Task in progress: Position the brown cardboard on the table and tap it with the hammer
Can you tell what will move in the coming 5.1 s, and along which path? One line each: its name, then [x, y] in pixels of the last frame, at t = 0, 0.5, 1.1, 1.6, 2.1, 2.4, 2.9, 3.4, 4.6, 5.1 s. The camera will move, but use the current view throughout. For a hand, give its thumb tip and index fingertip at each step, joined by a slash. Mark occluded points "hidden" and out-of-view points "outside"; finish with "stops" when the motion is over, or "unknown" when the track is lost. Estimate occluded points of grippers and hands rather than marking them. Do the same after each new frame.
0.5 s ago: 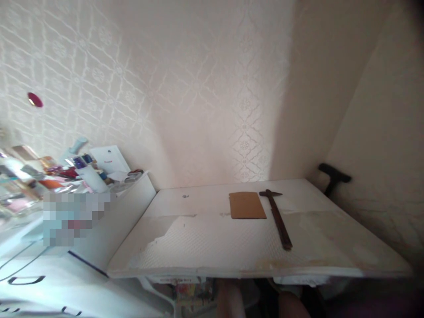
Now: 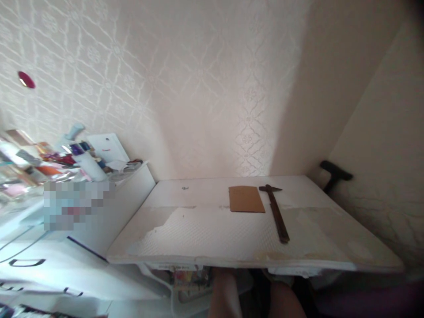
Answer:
hammer with dark wooden handle: [276, 213] [276, 213] [276, 213] [276, 213] [276, 213] [276, 213] [279, 214] [282, 214] [262, 181] [259, 183]

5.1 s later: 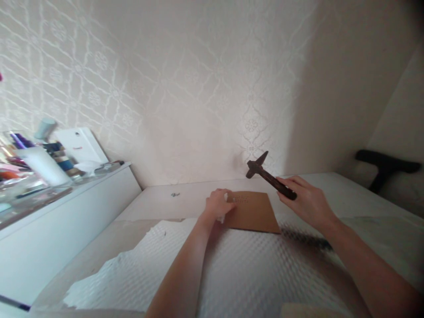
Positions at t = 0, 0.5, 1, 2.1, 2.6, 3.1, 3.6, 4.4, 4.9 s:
hammer with dark wooden handle: [273, 180] [267, 186] [262, 195] stops
left hand: [234, 205]/[231, 194] [251, 212]/[236, 197] stops
right hand: [282, 190]/[274, 180] [277, 195]/[268, 185] [272, 202]/[259, 192] stops

